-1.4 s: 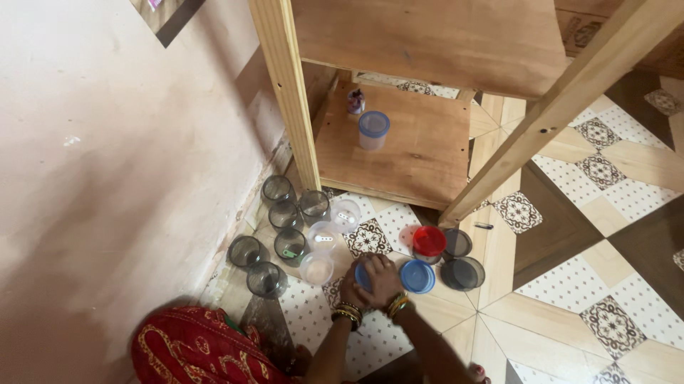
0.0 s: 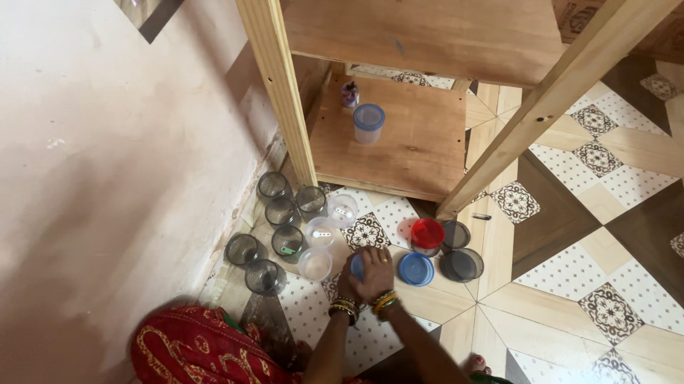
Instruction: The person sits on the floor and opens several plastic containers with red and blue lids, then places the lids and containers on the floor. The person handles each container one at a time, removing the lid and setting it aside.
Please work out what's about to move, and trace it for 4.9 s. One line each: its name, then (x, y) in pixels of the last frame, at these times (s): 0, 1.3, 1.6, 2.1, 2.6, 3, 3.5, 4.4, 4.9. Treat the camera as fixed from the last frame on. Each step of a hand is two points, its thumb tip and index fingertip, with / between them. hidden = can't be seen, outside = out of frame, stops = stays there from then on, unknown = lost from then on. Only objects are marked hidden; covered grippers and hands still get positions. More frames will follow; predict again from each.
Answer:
clear plastic container: (359, 275) (358, 272) (358, 280) (357, 275) (363, 270) (365, 273) (354, 261) (327, 248) (331, 243)
blue lid: (363, 267) (362, 265) (363, 274) (361, 268) (395, 259) (415, 273) (436, 266) (434, 261) (434, 261)
left hand: (369, 267)/(360, 251) (361, 264)/(357, 251) (369, 272)/(360, 253) (369, 270)/(357, 251) (382, 287)/(353, 255) (383, 292)/(337, 262) (370, 271)/(339, 268) (324, 260)/(321, 264) (331, 259)/(337, 265)
right hand: (349, 277)/(360, 250) (341, 270)/(366, 248) (358, 290)/(346, 258) (341, 273)/(361, 245) (388, 258)/(389, 247) (437, 256)/(424, 252) (450, 269)/(456, 269) (334, 267)/(337, 242) (340, 253)/(349, 231)

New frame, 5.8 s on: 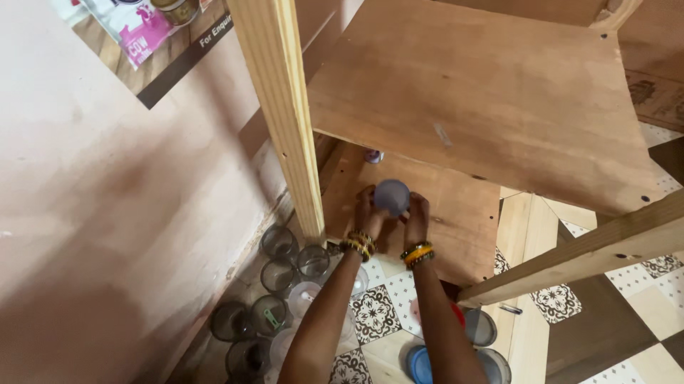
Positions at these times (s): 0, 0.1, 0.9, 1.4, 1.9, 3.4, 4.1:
clear plastic container: (390, 208) (394, 228) (374, 344) (372, 358) (370, 361) (371, 366) (367, 370)
blue lid: (391, 196) (396, 219) (379, 344) (376, 362) (376, 369) stops
left hand: (388, 206)/(374, 183) (395, 235)/(378, 201) (374, 339)/(371, 322) (376, 361)/(368, 337) (381, 359)/(369, 333) (374, 351)/(368, 326) (366, 354)/(366, 330)
right hand: (413, 198)/(411, 195) (415, 210)/(414, 207) (358, 334)/(388, 318) (356, 360)/(384, 329) (348, 359)/(381, 335) (353, 353)/(384, 330) (346, 355)/(376, 326)

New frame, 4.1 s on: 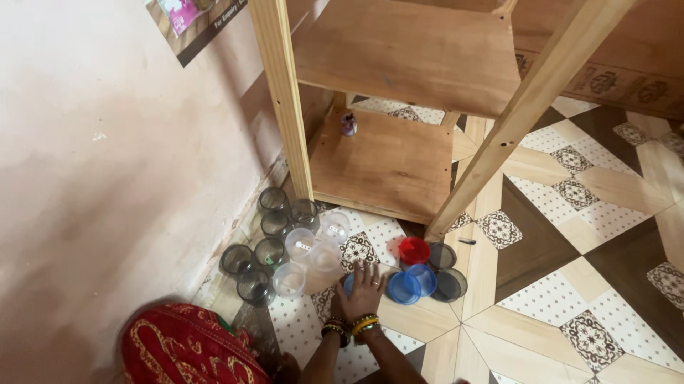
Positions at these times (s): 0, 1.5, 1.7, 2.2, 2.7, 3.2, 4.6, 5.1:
left hand: (352, 280)/(352, 266) (367, 293)/(351, 271) (366, 295)/(352, 271) (365, 287)/(355, 269) stops
right hand: (336, 281)/(358, 257) (341, 282)/(363, 255) (343, 287)/(370, 265) (338, 282)/(360, 254) (352, 311)/(348, 275) (341, 286)/(366, 265) (341, 286)/(369, 263) (349, 302)/(348, 266)

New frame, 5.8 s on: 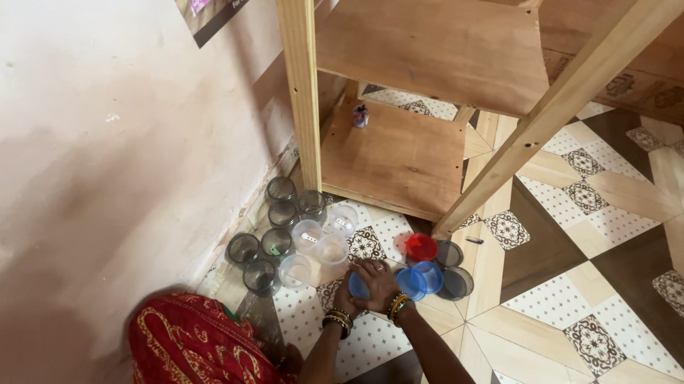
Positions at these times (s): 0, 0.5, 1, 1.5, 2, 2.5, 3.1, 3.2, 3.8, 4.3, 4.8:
right hand: (355, 303)/(352, 264) (347, 288)/(369, 263) (344, 280)/(368, 257) (354, 303)/(354, 270) (344, 282)/(367, 265) (350, 273)/(377, 254) (347, 293)/(355, 261) (346, 279)/(367, 254) (355, 306)/(351, 271) (344, 282)/(355, 268) (346, 288)/(359, 265)

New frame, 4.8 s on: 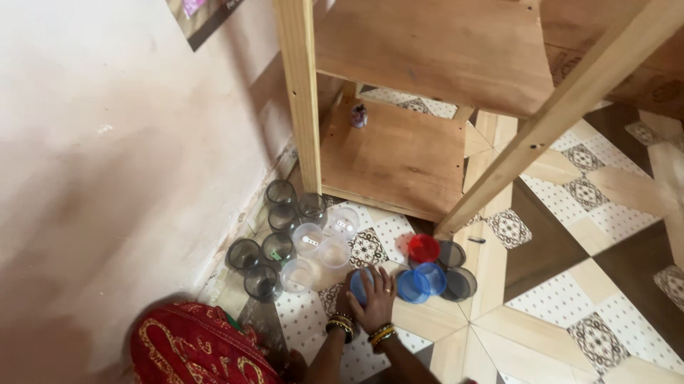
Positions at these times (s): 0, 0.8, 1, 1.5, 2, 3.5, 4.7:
clear plastic container: (360, 291) (361, 292) (360, 292) (361, 294) (360, 292) (333, 287) (329, 266)
blue lid: (364, 284) (366, 285) (364, 284) (366, 288) (365, 284) (355, 272) (410, 278)
left hand: (365, 283)/(362, 269) (371, 284)/(362, 266) (370, 288)/(360, 268) (366, 282)/(366, 267) (373, 289)/(364, 269) (349, 294)/(313, 292) (390, 273)/(393, 270)
right hand: (349, 292)/(362, 269) (348, 288)/(367, 260) (346, 285)/(367, 266) (353, 308)/(356, 274) (352, 297)/(360, 269) (341, 276)/(347, 266) (428, 267)/(409, 261)

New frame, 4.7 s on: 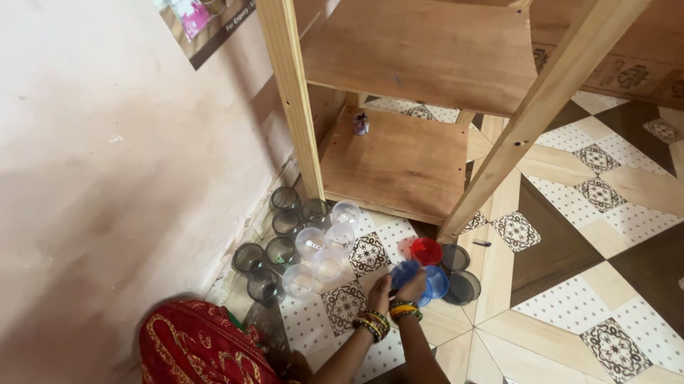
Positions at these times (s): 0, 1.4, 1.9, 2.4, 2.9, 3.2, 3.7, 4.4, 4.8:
blue lid: (406, 275) (456, 254) stops
smoky grey container: (314, 212) (320, 214) (322, 205) (384, 254) (373, 264) (373, 263) (375, 264) stops
dark grey lid: (464, 287) (464, 287) (464, 287) (464, 287) (464, 287) (464, 287) (464, 287) (462, 279) (446, 256)
left hand: (388, 272)/(392, 269) (314, 199)/(313, 205) (318, 194)/(316, 195) (381, 257)/(370, 242) (373, 271)/(357, 258) (405, 251)/(402, 249) (404, 240)/(400, 235) (383, 265)/(367, 245) (396, 280)/(365, 248)
right hand: (425, 265)/(408, 260) (343, 219)/(339, 219) (342, 216)/(342, 211) (409, 244)/(401, 241) (421, 254)/(412, 251) (439, 246)/(422, 226) (443, 239)/(410, 212) (454, 283)/(458, 282) (441, 263)/(440, 254)

